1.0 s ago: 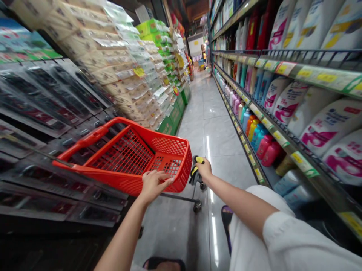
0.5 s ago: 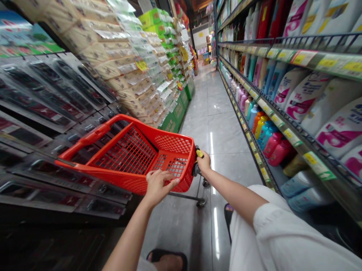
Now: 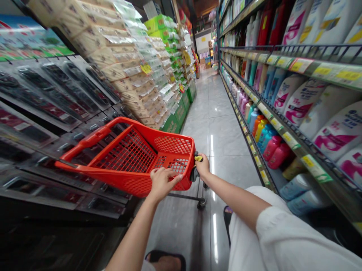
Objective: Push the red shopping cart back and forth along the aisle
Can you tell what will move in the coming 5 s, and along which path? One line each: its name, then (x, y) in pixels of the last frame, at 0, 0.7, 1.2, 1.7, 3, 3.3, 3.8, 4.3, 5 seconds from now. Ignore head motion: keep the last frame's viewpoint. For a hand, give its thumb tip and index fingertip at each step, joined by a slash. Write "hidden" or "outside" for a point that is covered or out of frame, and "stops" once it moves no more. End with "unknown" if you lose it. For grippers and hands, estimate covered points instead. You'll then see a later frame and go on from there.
red shopping cart: (141, 160) (136, 162) (135, 165) (135, 166) (140, 162) (138, 164) (135, 166) (132, 169) (132, 166)
gray and yellow cleaning cloth: (196, 164) (203, 155) (198, 161) hidden (198, 173) (199, 163) (195, 168) (188, 176) (191, 163)
left hand: (182, 175)/(178, 179) (181, 175)/(178, 178) (183, 181)/(180, 185) (184, 185)/(181, 188) (182, 181)/(178, 187) (183, 180)/(179, 184) (183, 171)/(180, 178) (179, 168)/(178, 178) (178, 168)/(179, 176)
right hand: (195, 161)/(196, 156) (208, 145)/(201, 147) (202, 154)/(199, 155) unknown

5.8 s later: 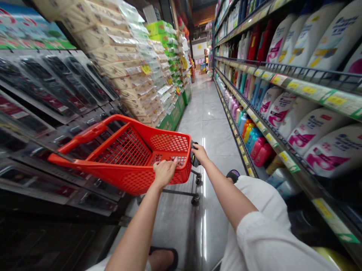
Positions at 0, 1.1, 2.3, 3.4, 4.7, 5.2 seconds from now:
red shopping cart: (136, 157) (136, 155) (136, 156) (129, 163) (116, 190) (115, 190)
gray and yellow cleaning cloth: hidden (189, 175) (188, 177) (195, 156) (185, 155) (197, 157)
left hand: (177, 159)/(179, 168) (173, 158)/(176, 166) (177, 158)/(178, 165) (157, 165)/(156, 167) (162, 174)/(159, 175) (165, 169)/(159, 177)

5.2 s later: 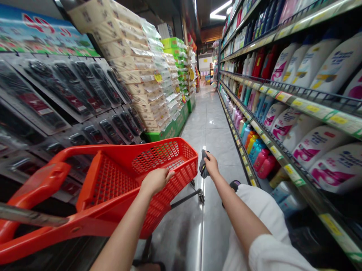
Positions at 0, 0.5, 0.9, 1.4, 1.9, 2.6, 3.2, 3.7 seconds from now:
red shopping cart: (126, 188) (126, 187) (129, 182) (131, 181) stops
gray and yellow cleaning cloth: (204, 163) (188, 170) (196, 173) (196, 171) (199, 169) (183, 197) (196, 166) (194, 167)
left hand: (174, 172)/(167, 180) (175, 167)/(169, 177) stops
right hand: (204, 158)/(202, 150) (188, 165)/(189, 158) (198, 168)/(198, 159) (196, 167)/(193, 161) (199, 168)/(197, 161) (183, 191)/(183, 181) (197, 162)/(196, 153) (197, 163)/(196, 154)

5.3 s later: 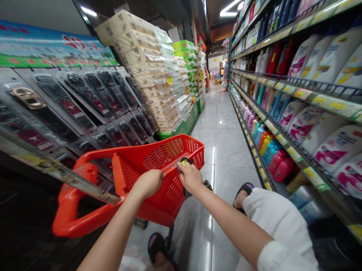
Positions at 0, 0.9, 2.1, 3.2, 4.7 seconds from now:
red shopping cart: (150, 177) (144, 175) (144, 168) (155, 167) (160, 166)
gray and yellow cleaning cloth: (186, 167) (163, 178) (184, 165) (208, 154) (204, 154)
left hand: (164, 175)/(162, 183) (78, 169)/(99, 161) (76, 157)/(110, 176) (86, 157)/(114, 182) (103, 151)/(128, 177)
right hand: (185, 170)/(180, 161) (161, 178)/(158, 168) (185, 158)/(184, 156) (210, 150)/(213, 144) (206, 149)/(206, 147)

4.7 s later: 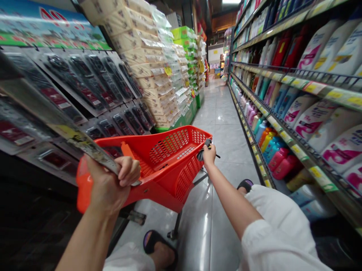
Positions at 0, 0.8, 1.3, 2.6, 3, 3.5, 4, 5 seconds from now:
red shopping cart: (158, 167) (151, 172) (147, 172) (150, 169) (153, 162) (157, 157) (160, 157) (158, 160)
gray and yellow cleaning cloth: (204, 151) (180, 178) (170, 188) (198, 166) (185, 182) (189, 160) (190, 158) (191, 155)
left hand: (84, 149)/(119, 180) (79, 153)/(113, 183) (84, 150)/(116, 179) (88, 146)/(120, 176) (101, 141)/(130, 168) (113, 133)/(139, 160) (118, 132)/(139, 159) (110, 136)/(133, 164)
right hand: (206, 146)/(206, 143) (181, 182)/(176, 177) (166, 185)/(166, 189) (200, 162)/(200, 161) (186, 178)/(188, 170) (189, 158)/(193, 152) unknown

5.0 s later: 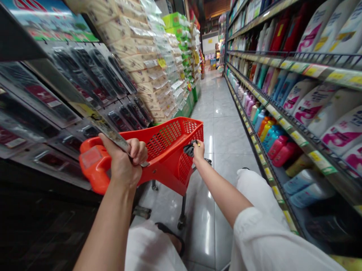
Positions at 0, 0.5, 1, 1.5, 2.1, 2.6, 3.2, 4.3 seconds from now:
red shopping cart: (157, 153) (163, 151) (164, 150) (163, 154) (158, 157) (152, 155) (148, 159) (150, 160)
gray and yellow cleaning cloth: (191, 148) (196, 168) hidden hidden (169, 186) (163, 172) (167, 159) (145, 176)
left hand: (104, 130)/(132, 159) (112, 125)/(138, 154) (116, 125)/(141, 154) (113, 126)/(143, 153) (121, 129)/(146, 147) (127, 131)/(154, 147) (130, 135)/(151, 147) (128, 137)/(147, 143)
right hand: (193, 146)/(194, 141) (195, 172)/(195, 168) unknown

